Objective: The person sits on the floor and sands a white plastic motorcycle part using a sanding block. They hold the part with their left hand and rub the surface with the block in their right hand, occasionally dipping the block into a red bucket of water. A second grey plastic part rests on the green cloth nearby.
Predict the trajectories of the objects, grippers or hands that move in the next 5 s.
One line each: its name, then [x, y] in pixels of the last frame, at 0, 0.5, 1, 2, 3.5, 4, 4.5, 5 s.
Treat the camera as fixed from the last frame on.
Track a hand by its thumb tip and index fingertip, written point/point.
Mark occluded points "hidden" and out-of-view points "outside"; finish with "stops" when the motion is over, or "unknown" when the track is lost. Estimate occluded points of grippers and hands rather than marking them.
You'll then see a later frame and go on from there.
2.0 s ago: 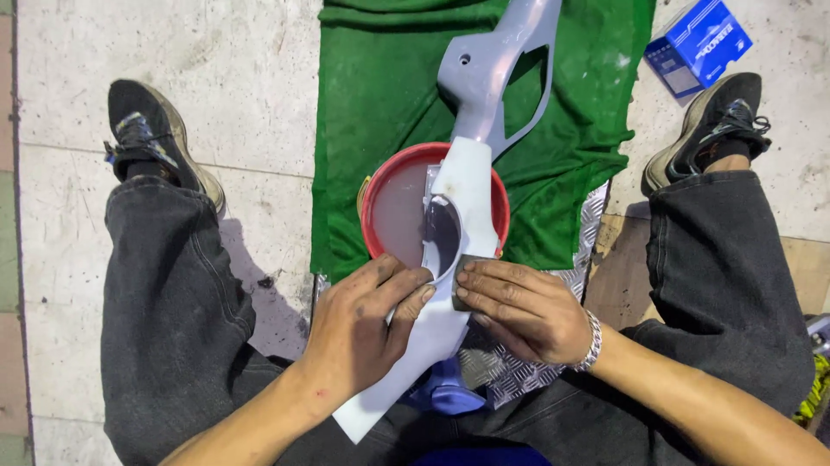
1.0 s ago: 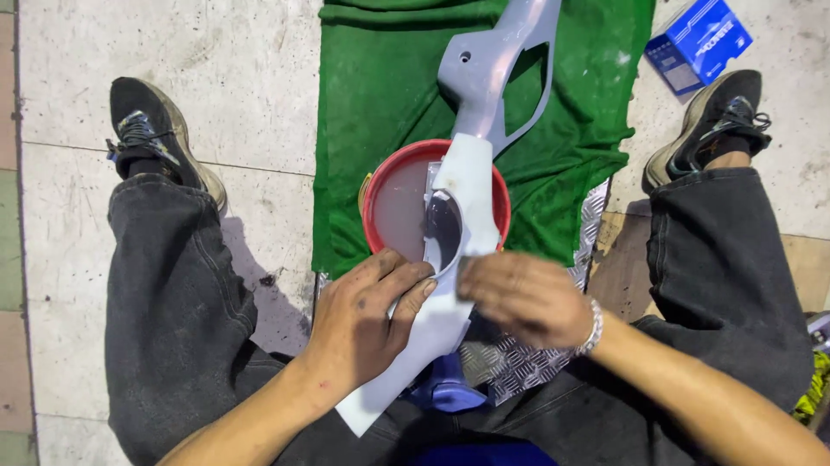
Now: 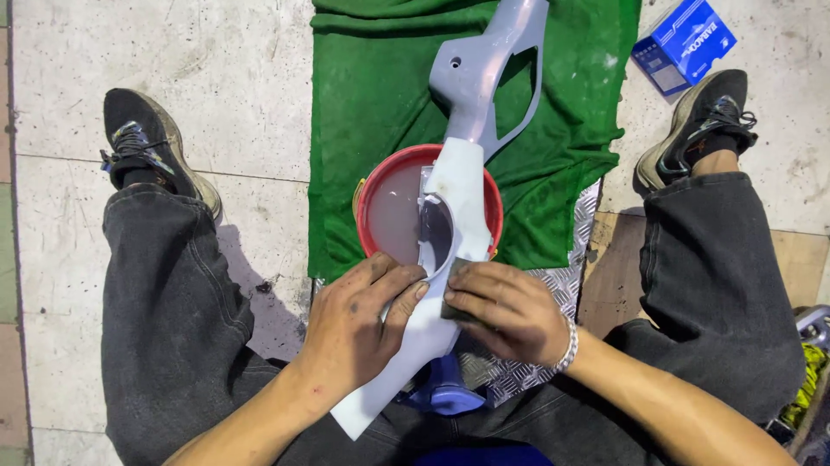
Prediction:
dark sanding block: [456, 289] [473, 252] [449, 291] [466, 262] [477, 237] [452, 278] [472, 242] [463, 264]
right hand: [459, 325]/[449, 297] [470, 278]/[466, 261] [451, 322]/[439, 300] [469, 301]/[456, 281] [483, 257]/[475, 241] [450, 314]/[444, 291] [476, 264]/[468, 251] [474, 286]/[462, 278]

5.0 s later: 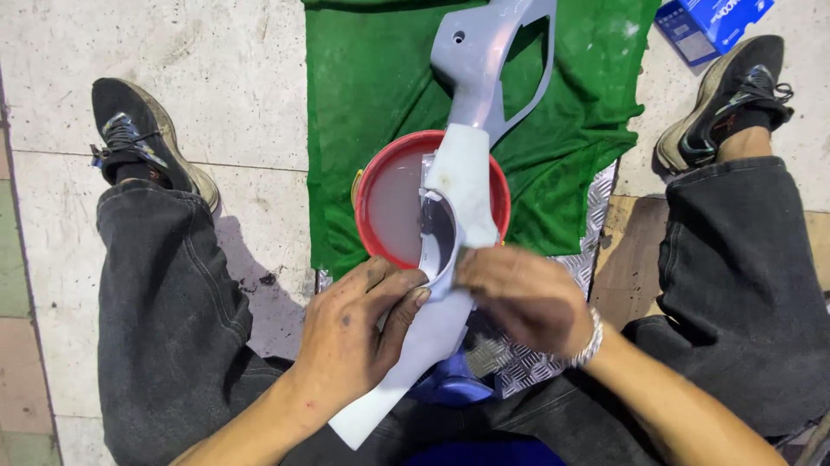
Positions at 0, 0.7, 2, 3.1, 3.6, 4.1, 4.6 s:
dark sanding block: [463, 271] [475, 238] [460, 287] [466, 268] [458, 293] [462, 291] [457, 308]
right hand: [475, 295]/[462, 286] [481, 264]/[473, 247] [480, 318]/[460, 300] [488, 286]/[458, 274] [465, 313]/[453, 302] [470, 316]/[456, 304] [467, 339]/[452, 322]

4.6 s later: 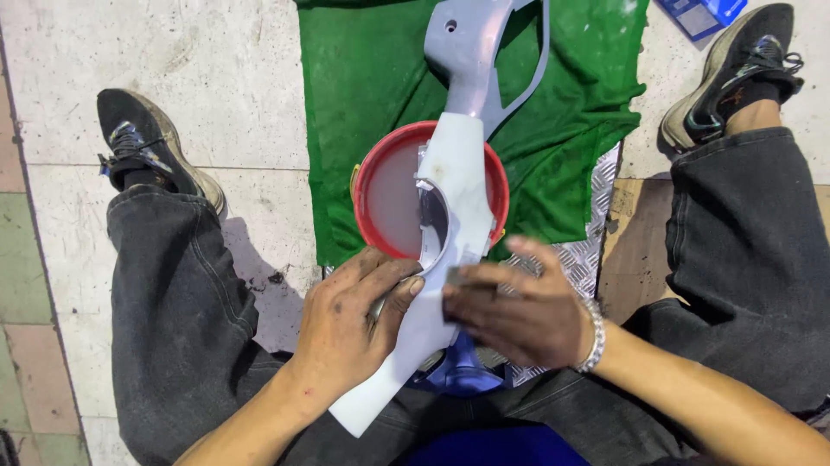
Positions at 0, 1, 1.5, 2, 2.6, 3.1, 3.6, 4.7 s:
dark sanding block: [453, 294] [473, 241] [457, 270] [459, 270] [460, 271] [468, 260] [478, 240] [482, 229]
right hand: [463, 325]/[447, 308] [490, 256]/[470, 246] [470, 289]/[456, 282] [469, 296]/[455, 282] [474, 297]/[457, 281] [483, 283]/[460, 271] [491, 258]/[474, 238] [490, 253]/[478, 233]

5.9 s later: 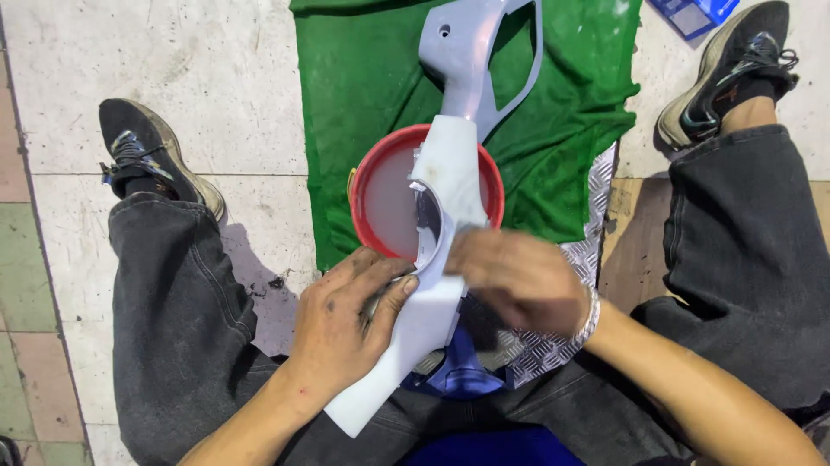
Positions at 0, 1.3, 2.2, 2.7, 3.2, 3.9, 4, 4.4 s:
dark sanding block: [456, 256] [451, 272] [451, 272] [473, 215] [448, 278] [460, 250] [452, 271] [458, 253]
right hand: [478, 283]/[456, 275] [467, 309]/[440, 289] [463, 309]/[439, 295] [478, 230]/[468, 217] [467, 326]/[443, 308] [475, 280]/[464, 272] [476, 309]/[447, 284] [477, 281]/[459, 264]

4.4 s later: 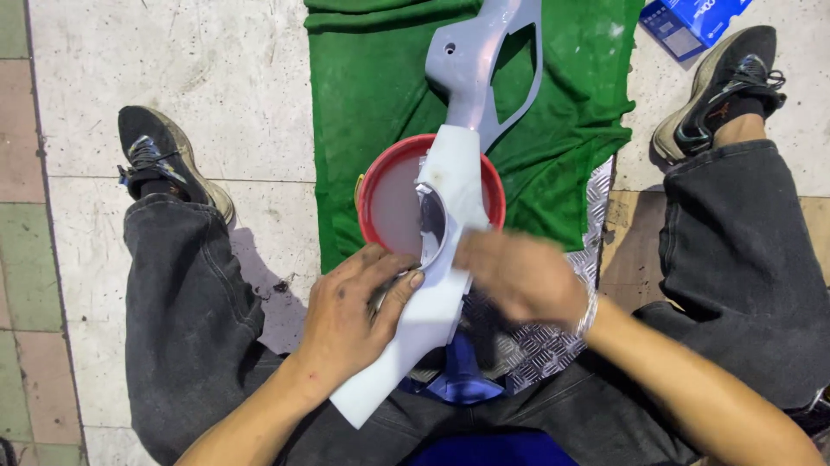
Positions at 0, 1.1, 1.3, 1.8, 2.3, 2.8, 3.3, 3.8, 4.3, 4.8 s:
white plastic motorcycle part: [436, 276] [386, 283] [384, 284] [389, 285] [400, 266] [401, 267] [406, 269] stops
dark sanding block: [463, 251] hidden hidden [419, 280] [427, 236] [416, 263] [420, 276] [427, 255] [424, 295] [430, 246]
left hand: [419, 275]/[417, 263] [353, 271]/[359, 262] [354, 269]/[359, 259] [384, 272]/[385, 256] [388, 267]/[391, 251] stops
right hand: [480, 277]/[463, 262] [461, 198]/[462, 203] [451, 207]/[447, 198] [438, 323]/[407, 305] [452, 274]/[423, 247] [437, 300]/[411, 283] [434, 310]/[412, 296] [440, 278]/[427, 267] [447, 335]/[408, 317] [442, 281]/[422, 255]

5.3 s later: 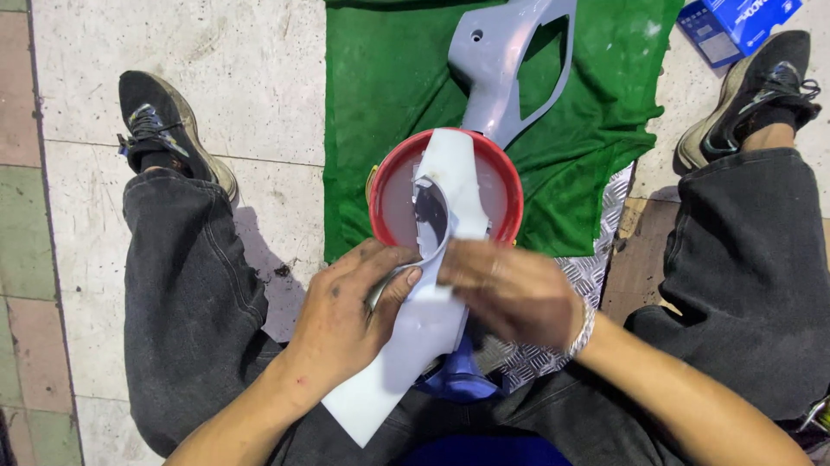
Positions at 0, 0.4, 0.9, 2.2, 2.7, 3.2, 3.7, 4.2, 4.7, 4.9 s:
white plastic motorcycle part: [429, 273] [429, 274] [427, 274] [432, 275] [430, 275] [435, 279] [441, 287] stops
dark sanding block: [450, 264] [448, 258] [439, 290] [458, 238] [443, 287] [458, 244] [460, 268] [442, 310] [468, 255] [446, 305]
left hand: [415, 276]/[419, 258] [414, 276]/[419, 256] [414, 271]/[421, 257] [416, 269]/[421, 256] [415, 273]/[418, 254] [417, 280]/[420, 259] [422, 292]/[427, 268] stops
right hand: [458, 297]/[444, 279] [448, 309]/[447, 261] [456, 320]/[435, 304] [467, 265]/[458, 249] [464, 315]/[440, 302] [468, 278]/[457, 253] [484, 301]/[460, 275] [461, 344]/[441, 315] [478, 285]/[464, 262] [469, 339]/[442, 317]

